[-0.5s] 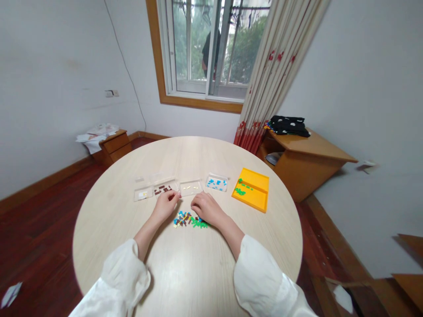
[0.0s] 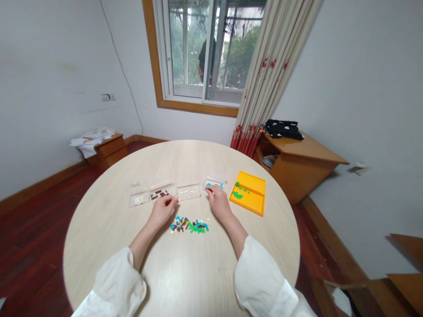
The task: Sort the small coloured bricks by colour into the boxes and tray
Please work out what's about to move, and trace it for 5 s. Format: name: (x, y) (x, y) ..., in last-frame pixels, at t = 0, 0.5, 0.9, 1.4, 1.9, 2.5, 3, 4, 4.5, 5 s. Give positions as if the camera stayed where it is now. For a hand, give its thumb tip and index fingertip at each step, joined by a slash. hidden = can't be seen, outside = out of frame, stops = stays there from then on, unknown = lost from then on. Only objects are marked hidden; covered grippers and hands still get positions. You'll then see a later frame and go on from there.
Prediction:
small blue brick: (207, 189) (217, 187) (217, 187) hidden hidden hidden hidden hidden hidden hidden
small blue brick: hidden hidden hidden (179, 219) (179, 218) (189, 211) (193, 210) (216, 187) (214, 187) (212, 188)
left hand: (178, 198)/(177, 205) (177, 198)/(177, 205) (178, 198)/(178, 206) (176, 198)/(175, 207) (174, 200)/(171, 210) (175, 200)/(172, 210) (179, 203)/(175, 211) (180, 211)/(174, 218) (178, 220)/(183, 220) (178, 219)/(180, 221)
right hand: (208, 191)/(203, 190) (218, 187)/(215, 187) (219, 188)/(215, 187) (202, 201)/(195, 200) (186, 219)/(177, 218) (193, 212)/(188, 213) (193, 210)/(191, 212) (215, 188)/(213, 186) (216, 188)/(216, 181) (212, 191)/(211, 183)

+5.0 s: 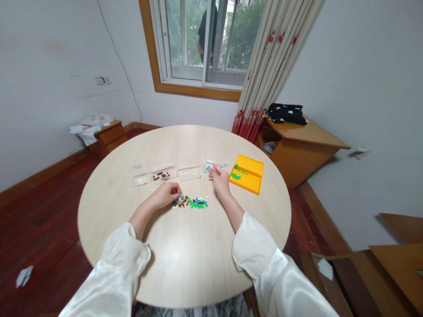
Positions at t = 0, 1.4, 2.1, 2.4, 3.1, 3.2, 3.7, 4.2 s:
small blue brick: (180, 193) (185, 183) (212, 168) (210, 171) (215, 170) stops
left hand: (180, 195)/(181, 197) (188, 184)/(183, 184) (185, 181)/(180, 183) stops
right hand: (211, 171)/(210, 163) (188, 184)/(185, 185) (214, 171)/(209, 168) (213, 174)/(206, 172) (219, 174)/(214, 170) (219, 175)/(214, 170) stops

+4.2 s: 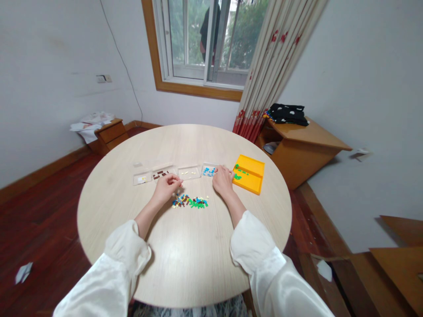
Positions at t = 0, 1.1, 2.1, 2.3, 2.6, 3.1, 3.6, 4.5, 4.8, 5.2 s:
left hand: (184, 181)/(180, 183) (183, 181)/(180, 183) (184, 181)/(180, 183) (184, 181)/(180, 183) (181, 179)/(178, 184) (180, 186)/(180, 189) (175, 192)/(181, 193) stops
right hand: (219, 176)/(214, 172) (218, 176)/(211, 172) (216, 175)/(211, 173) (217, 174)/(212, 171) (210, 176)/(204, 177) (191, 193)/(182, 195) stops

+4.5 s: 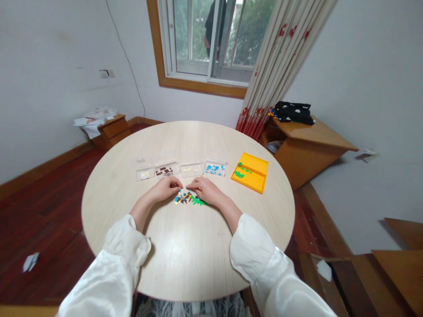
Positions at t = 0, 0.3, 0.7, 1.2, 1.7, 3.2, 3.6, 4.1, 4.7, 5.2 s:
small blue brick: (187, 188) (188, 188) (188, 188) (189, 187) (189, 187) (200, 174) (221, 167) (221, 167) hidden hidden
right hand: (193, 189)/(185, 189) (192, 188)/(186, 189) (192, 188)/(187, 189) (193, 188)/(188, 189) (193, 188)/(188, 189) (203, 177)/(198, 177) (223, 169)/(220, 168) (224, 169)/(220, 168) (192, 192)/(186, 194) (192, 194)/(188, 195)

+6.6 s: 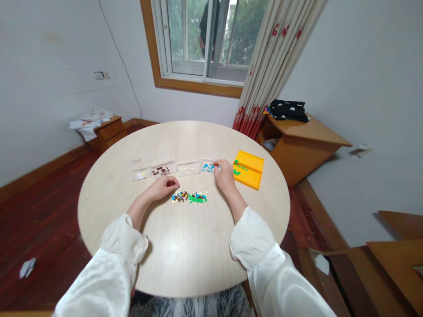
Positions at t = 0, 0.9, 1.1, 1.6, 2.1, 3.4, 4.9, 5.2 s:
small blue brick: (178, 186) (178, 180) (179, 178) (181, 182) (184, 183) (216, 168) hidden hidden
left hand: (177, 188)/(178, 189) (179, 181)/(178, 181) (182, 180)/(178, 180) (184, 184)/(180, 182) (184, 183)/(180, 182) (183, 182)/(178, 181) (179, 181)/(179, 183) (178, 181)/(179, 182)
right hand: (216, 167)/(210, 166) (215, 169)/(208, 167) (196, 176)/(189, 175) (182, 184)/(181, 184) (186, 185)/(185, 186) (219, 171)/(213, 170) (191, 190)/(186, 193) (189, 188)/(190, 190)

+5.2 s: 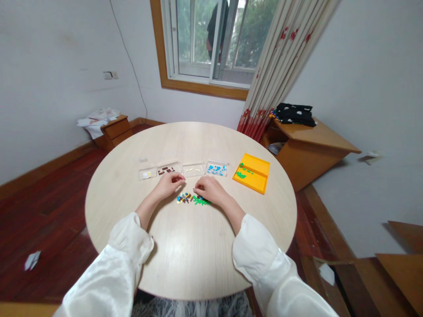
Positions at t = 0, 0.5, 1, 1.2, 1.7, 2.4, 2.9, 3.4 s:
small brown brick: (194, 189) (192, 185) (190, 183) (186, 178) (172, 166) (174, 165) (173, 168) hidden
left hand: (185, 182)/(185, 183) (189, 184)/(189, 186) (192, 186)/(191, 188) (185, 179)/(184, 181) (171, 167)/(171, 170) (173, 166)/(174, 169) (170, 165)/(172, 170) (171, 166)/(172, 174)
right hand: (195, 190)/(196, 191) (194, 185)/(194, 187) (193, 184)/(193, 186) (194, 183)/(192, 184) (194, 186)/(191, 187) (196, 185)/(192, 186) (197, 185)/(193, 186) (193, 197)/(188, 198)

